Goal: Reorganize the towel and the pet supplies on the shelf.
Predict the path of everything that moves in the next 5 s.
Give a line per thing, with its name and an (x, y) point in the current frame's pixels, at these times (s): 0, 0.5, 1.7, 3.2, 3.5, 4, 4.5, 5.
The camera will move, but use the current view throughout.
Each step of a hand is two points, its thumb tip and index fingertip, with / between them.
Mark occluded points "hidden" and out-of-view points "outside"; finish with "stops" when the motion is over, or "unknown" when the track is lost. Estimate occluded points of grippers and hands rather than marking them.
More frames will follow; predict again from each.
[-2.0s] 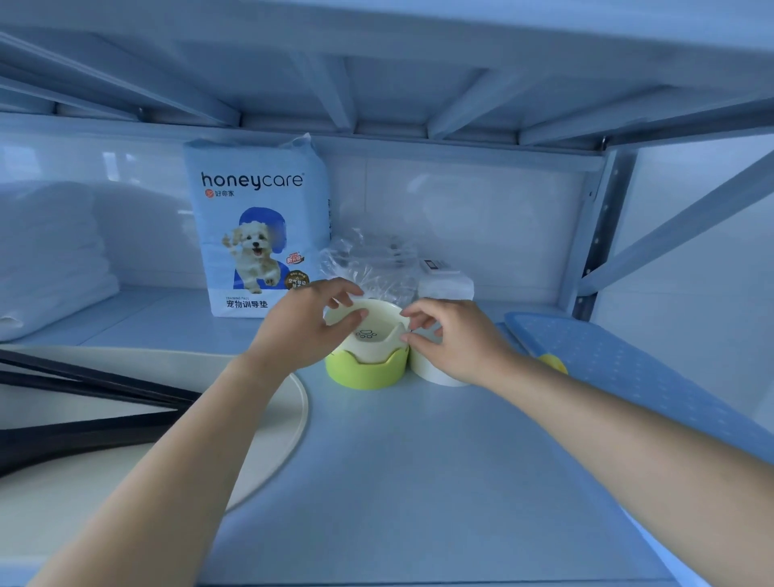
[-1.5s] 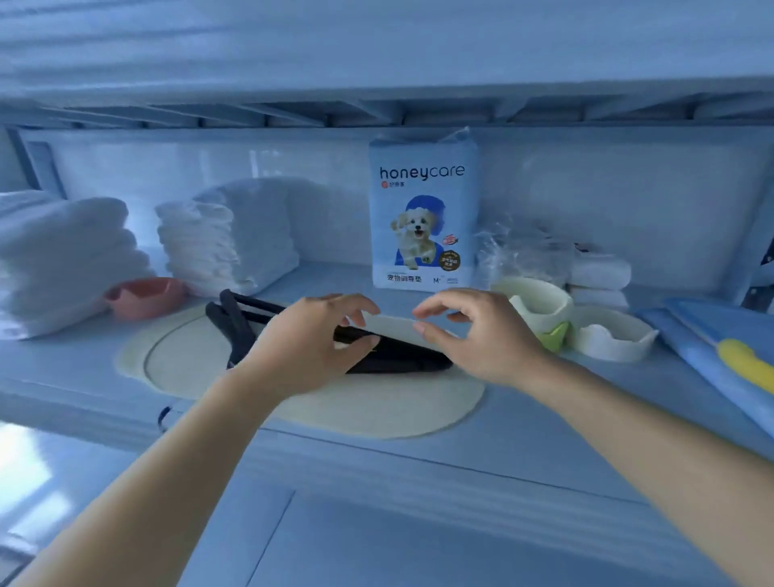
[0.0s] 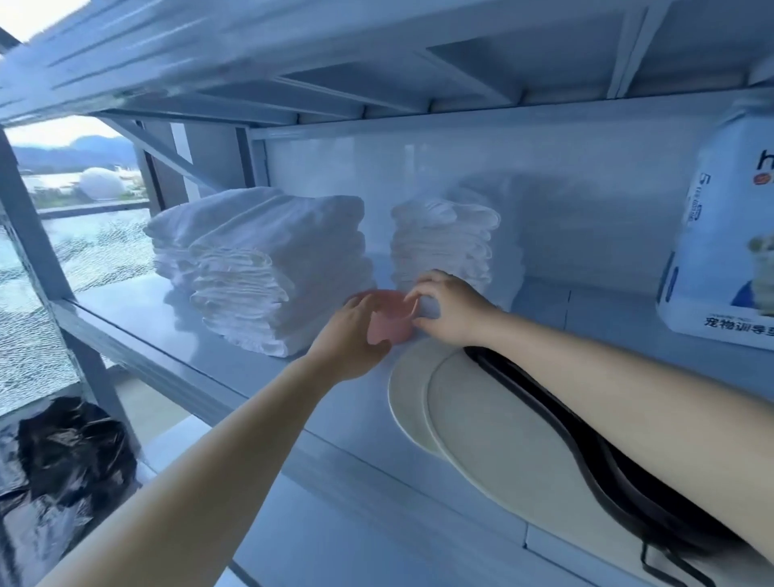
pink pet bowl: (389, 317) (383, 321) (688, 407) outside outside outside outside outside
left hand: (386, 342)/(392, 300) (379, 337)/(382, 320) (666, 444)/(707, 412) outside outside outside outside outside
right hand: (413, 321)/(404, 304) (413, 335)/(404, 322) (737, 495)/outside unknown

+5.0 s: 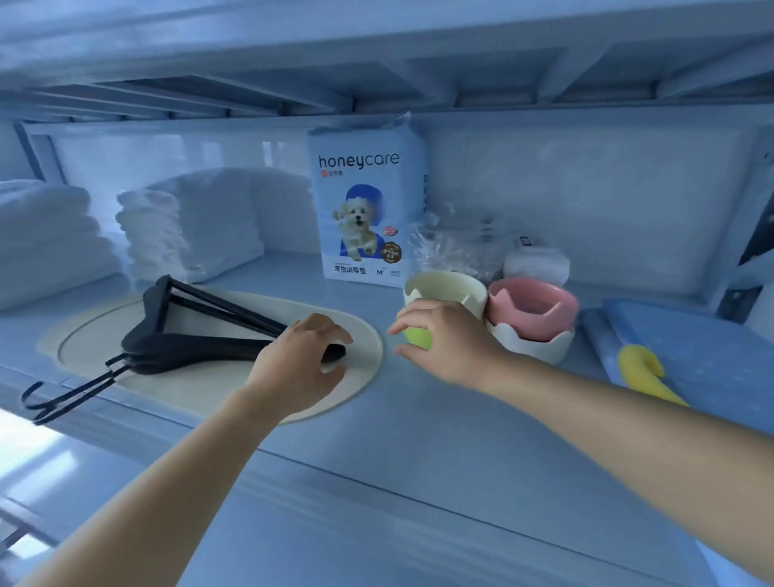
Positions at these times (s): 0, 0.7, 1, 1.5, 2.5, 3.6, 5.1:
bunch of black hangers: (200, 333) (174, 322) (159, 320) (154, 319) (309, 304) outside outside
left hand: (343, 358)/(353, 336) (218, 347)/(230, 325) (203, 347)/(213, 339) (205, 352)/(210, 349) (360, 344)/(367, 337) outside (392, 394)/(414, 379)
right hand: (395, 348)/(389, 333) (262, 360)/(280, 319) (258, 359)/(282, 325) (259, 371)/(285, 357) (453, 413)/(459, 370) outside (460, 399)/(458, 363)

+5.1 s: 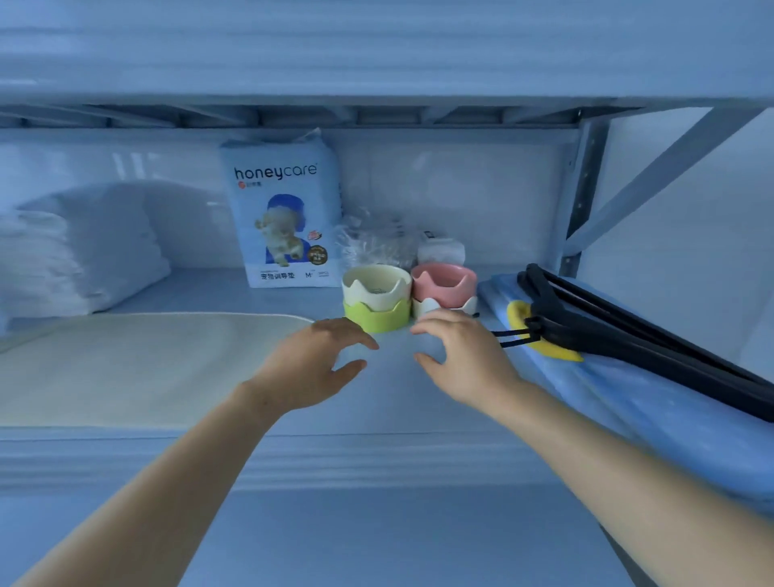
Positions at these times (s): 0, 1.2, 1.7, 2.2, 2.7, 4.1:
left hand: (363, 359)/(377, 345) (126, 372)/(146, 351) (127, 378)/(144, 347) (29, 360)/(74, 353) (14, 352)/(52, 347) (15, 334)/(47, 321)
right hand: (416, 349)/(409, 325) (149, 365)/(157, 341) (144, 365)/(150, 341) (71, 349)/(109, 336) (74, 354)/(90, 340) (86, 345)/(111, 326)

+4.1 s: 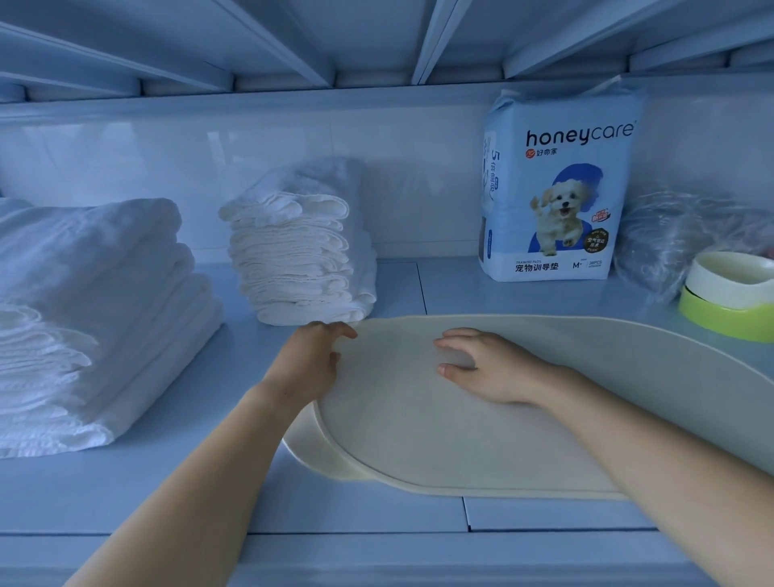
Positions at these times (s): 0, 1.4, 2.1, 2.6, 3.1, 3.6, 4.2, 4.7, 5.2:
beige oval pet mats: (520, 409) (495, 405) (500, 403) (500, 403) (493, 404) (512, 405) (549, 399) (550, 387) (574, 378)
left hand: (331, 349)/(353, 331) (303, 356)/(318, 320) (329, 341)/(345, 290) (325, 347)/(338, 302) (329, 365)/(352, 336) (423, 326)/(430, 338) (608, 390)/(610, 364) (633, 411)/(630, 400) (732, 483)/(674, 436)
right hand: (436, 364)/(433, 337) (421, 362)/(416, 340) (416, 347)/(406, 321) (363, 338)/(346, 303) (369, 326)/(366, 320) (470, 314)/(454, 309) (689, 357)/(651, 359) (701, 358)/(662, 366) (715, 478)/(643, 409)

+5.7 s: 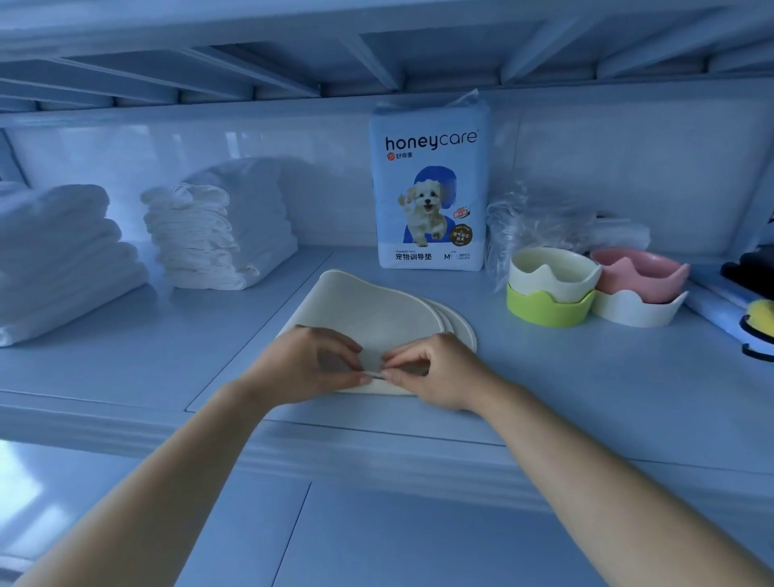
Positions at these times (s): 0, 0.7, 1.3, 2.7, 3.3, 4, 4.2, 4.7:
beige oval pet mats: (375, 333) (362, 355) (378, 378) (381, 371) (411, 338) (415, 326) (409, 323) (407, 303)
left hand: (369, 384)/(363, 373) (341, 299)/(356, 293) (362, 293)/(365, 285) (352, 296)/(359, 286) (394, 260)/(399, 250) (394, 280)/(406, 276) (389, 281)/(399, 288) (391, 321)/(398, 312)
right hand: (380, 376)/(383, 369) (386, 320)/(382, 302) (384, 300)/(392, 290) (385, 309)/(392, 292) (434, 265)/(436, 247) (427, 289)/(433, 281) (418, 297)/(422, 289) (393, 354)/(397, 319)

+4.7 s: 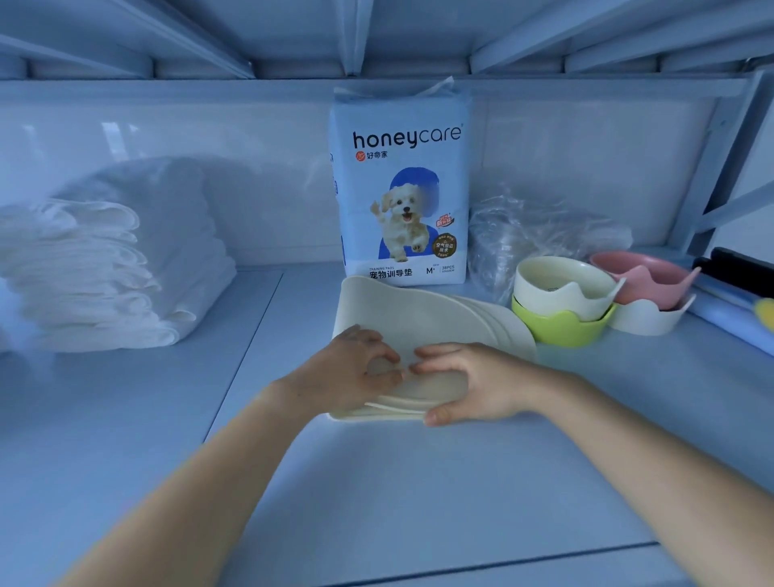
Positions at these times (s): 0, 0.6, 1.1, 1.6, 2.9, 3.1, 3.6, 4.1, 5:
left hand: (407, 374)/(407, 356) (403, 418)/(422, 380) (398, 399)/(420, 365) (382, 399)/(407, 368) (405, 387)/(413, 366) (403, 383)/(413, 364) (415, 403)/(412, 365) (407, 398)/(412, 375) (289, 442)/(300, 398)
right hand: (419, 419)/(406, 366) (431, 410)/(410, 379) (462, 380)/(439, 371) (476, 379)/(444, 365) (471, 400)/(452, 367) (462, 393)/(447, 374) (452, 400)/(443, 368) (438, 401)/(429, 371) (333, 420)/(327, 408)

